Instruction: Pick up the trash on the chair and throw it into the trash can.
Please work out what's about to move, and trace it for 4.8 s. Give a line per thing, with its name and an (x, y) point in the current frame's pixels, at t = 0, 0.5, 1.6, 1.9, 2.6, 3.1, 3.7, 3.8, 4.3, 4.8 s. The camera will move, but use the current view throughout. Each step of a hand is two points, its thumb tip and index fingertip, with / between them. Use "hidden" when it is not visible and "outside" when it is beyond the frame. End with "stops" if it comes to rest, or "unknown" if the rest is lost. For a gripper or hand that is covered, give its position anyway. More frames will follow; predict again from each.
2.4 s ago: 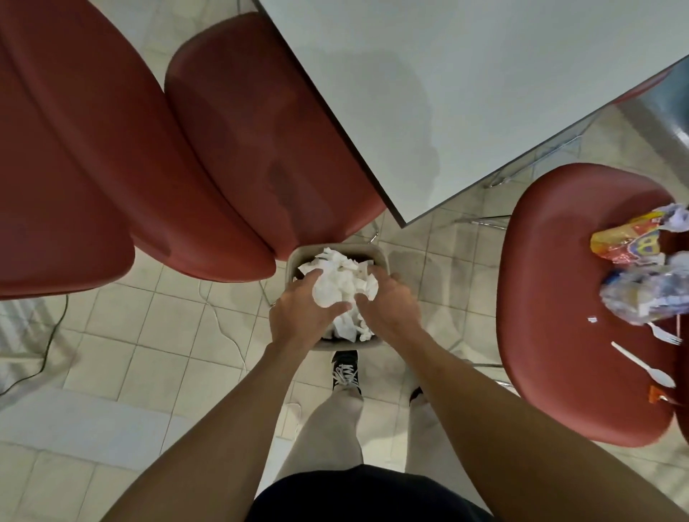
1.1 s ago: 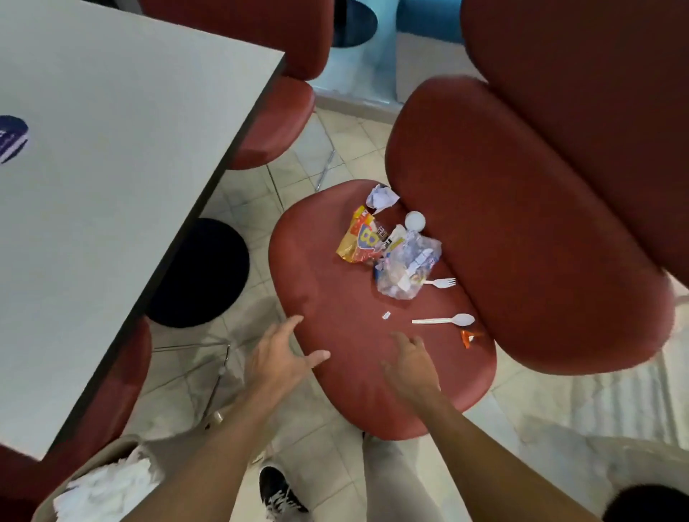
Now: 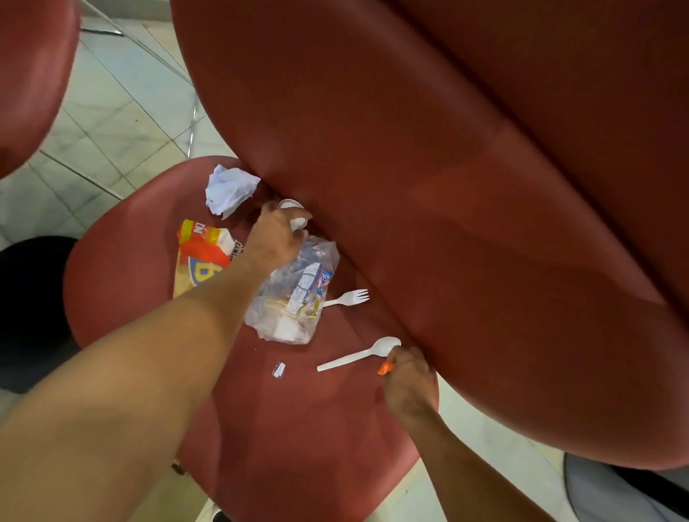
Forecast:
small white plastic cup: (293, 213) (301, 224) outside outside outside hidden hidden hidden hidden hidden
small orange wrapper: (386, 368) (364, 338) outside outside outside outside outside outside hidden hidden
left hand: (302, 233)/(311, 222) (298, 235)/(308, 230) outside outside outside outside outside outside (151, 294)/(145, 264) (224, 221)/(230, 190)
right hand: (397, 371)/(382, 348) (372, 343)/(360, 332) outside outside outside outside outside outside/(51, 499) (212, 297)/(211, 269) (263, 245)/(251, 224)

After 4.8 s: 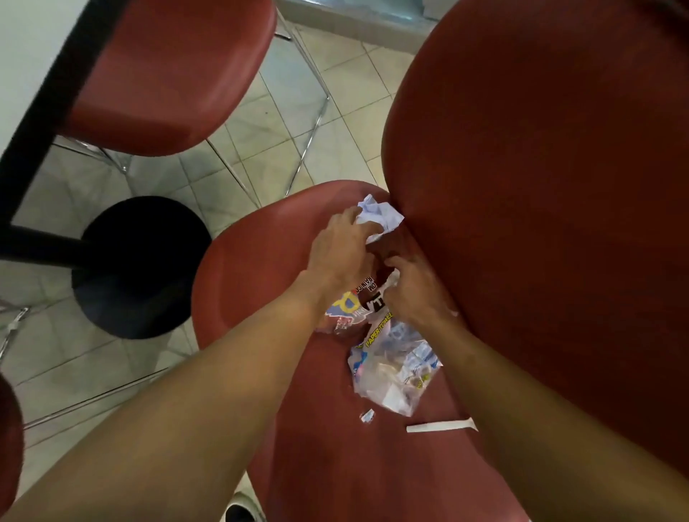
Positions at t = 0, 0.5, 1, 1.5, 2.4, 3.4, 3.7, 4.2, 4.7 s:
crumpled bluish-white paper: (379, 216) (379, 213) (348, 232) (199, 408) outside outside outside outside outside
folded white tissue: (391, 281) (389, 289) (391, 286) (318, 399) outside outside hidden hidden hidden
left hand: (369, 255)/(381, 226) (361, 237)/(373, 222) (329, 270)/(343, 245) (195, 464)/(200, 433) outside outside outside outside outside/(315, 473)
right hand: (394, 288)/(384, 260) (405, 283)/(391, 271) (416, 284)/(401, 264) (339, 434)/(317, 390) outside outside outside outside outside/(405, 476)

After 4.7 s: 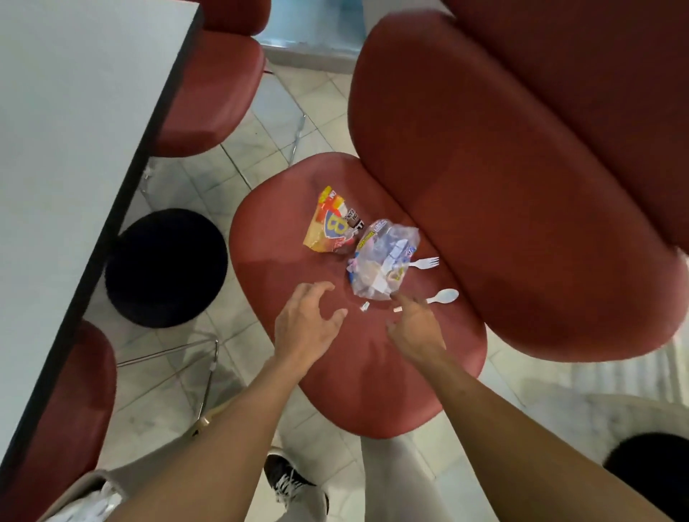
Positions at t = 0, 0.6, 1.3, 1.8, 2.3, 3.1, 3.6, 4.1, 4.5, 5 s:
yellow and red snack bag: (333, 224) (338, 218) (336, 254) (293, 277) (160, 417) outside outside outside outside outside
clear printed plastic bag: (382, 259) (383, 255) (378, 268) (347, 285) (229, 378) outside outside outside outside outside
left hand: (344, 309)/(333, 285) (344, 243)/(341, 213) (317, 255)/(328, 243) (272, 287)/(279, 269) (109, 454)/(88, 423) outside outside outside outside outside
right hand: (392, 323)/(388, 296) (379, 284)/(400, 240) (395, 273)/(383, 259) (367, 296)/(353, 277) (243, 396)/(225, 373) outside outside outside outside outside/(88, 519)

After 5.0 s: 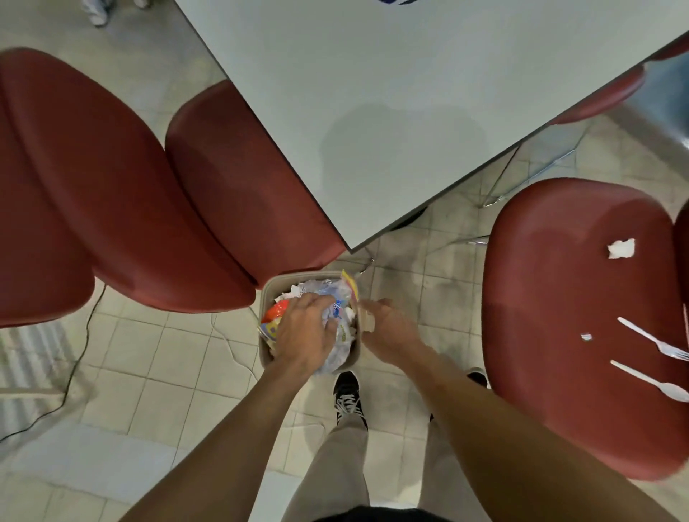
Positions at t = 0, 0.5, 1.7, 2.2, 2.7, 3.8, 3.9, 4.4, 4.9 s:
small white tissue wad: (621, 249) (621, 249) (631, 246) (595, 269) (582, 283) (300, 305) (289, 307) (276, 308) (275, 309)
tiny white scrap: (587, 337) (587, 337) (587, 337) (590, 334) (592, 336) hidden hidden hidden (307, 296)
left hand: (332, 318)/(332, 299) (450, 294)/(451, 270) (634, 264)/(641, 257) (598, 267)/(604, 271) (590, 287)/(600, 285) (299, 317)/(300, 298) (287, 320)/(284, 301) (275, 304)/(271, 299) (267, 306)/(267, 302)
right hand: (364, 329)/(356, 299) (486, 320)/(483, 288) (600, 334)/(585, 316) (609, 339)/(598, 334) (607, 340)/(599, 336) (369, 311)/(361, 314) (355, 310)/(347, 313) (311, 299)/(298, 295) (297, 298)/(289, 304)

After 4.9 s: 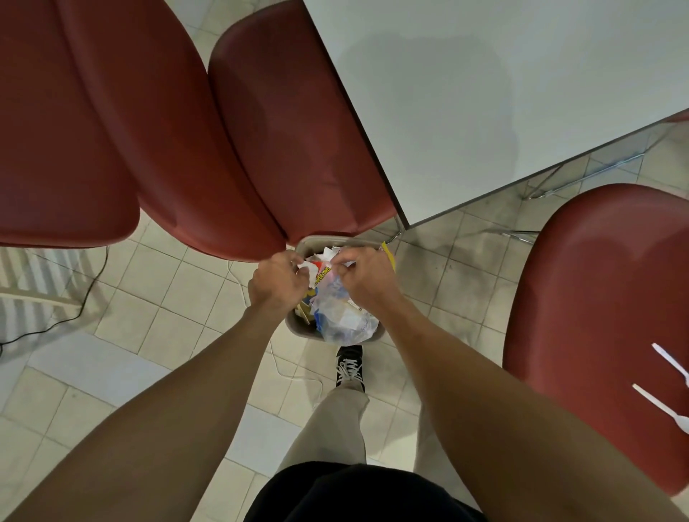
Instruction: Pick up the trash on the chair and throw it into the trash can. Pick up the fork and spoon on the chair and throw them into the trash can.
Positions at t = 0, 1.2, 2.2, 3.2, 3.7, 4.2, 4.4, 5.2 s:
white plastic fork: (673, 363) (673, 363) (682, 375) (646, 351) (589, 308) (492, 300) (445, 299) (297, 261)
white plastic spoon: (664, 408) (664, 408) (663, 410) (633, 399) (603, 341) (509, 304) (453, 307) (302, 264)
left hand: (303, 266)/(303, 262) (557, 315)/(556, 299) outside (658, 363)/(656, 363) (610, 334)/(612, 333) (503, 344)/(505, 324) (446, 344)/(454, 333) (267, 289)/(272, 276)
right hand: (337, 265)/(328, 269) (610, 359)/(600, 343) (688, 408)/(681, 395) (665, 409)/(665, 403) (628, 356)/(647, 352) (515, 329)/(533, 308) (447, 343)/(455, 338) (277, 275)/(278, 273)

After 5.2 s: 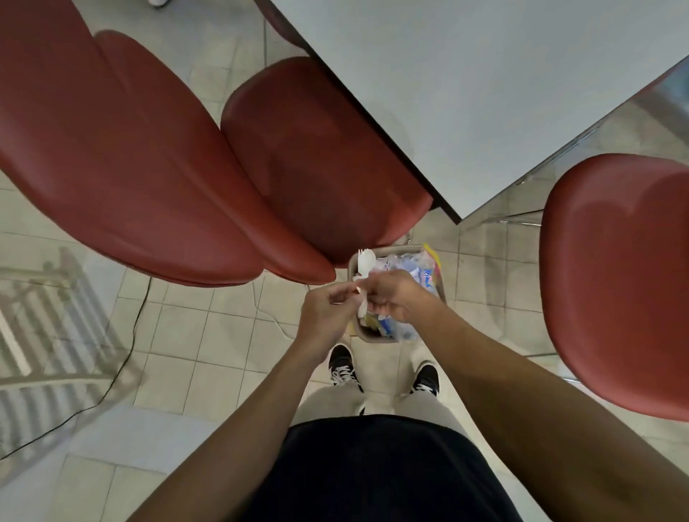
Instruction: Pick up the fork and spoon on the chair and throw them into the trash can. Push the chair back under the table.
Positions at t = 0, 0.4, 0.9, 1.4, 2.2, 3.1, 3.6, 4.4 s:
red padded chair: (622, 285) (622, 285) (622, 285) (622, 285) (622, 285) (622, 285) (622, 285) outside
left hand: (361, 297)/(362, 285) (344, 302)/(347, 298) (389, 300)/(391, 293) (556, 371)/(555, 365) outside outside outside outside
right hand: (357, 287)/(360, 283) (355, 277)/(364, 280) (395, 280)/(397, 279) (570, 349)/(564, 348) outside outside outside outside

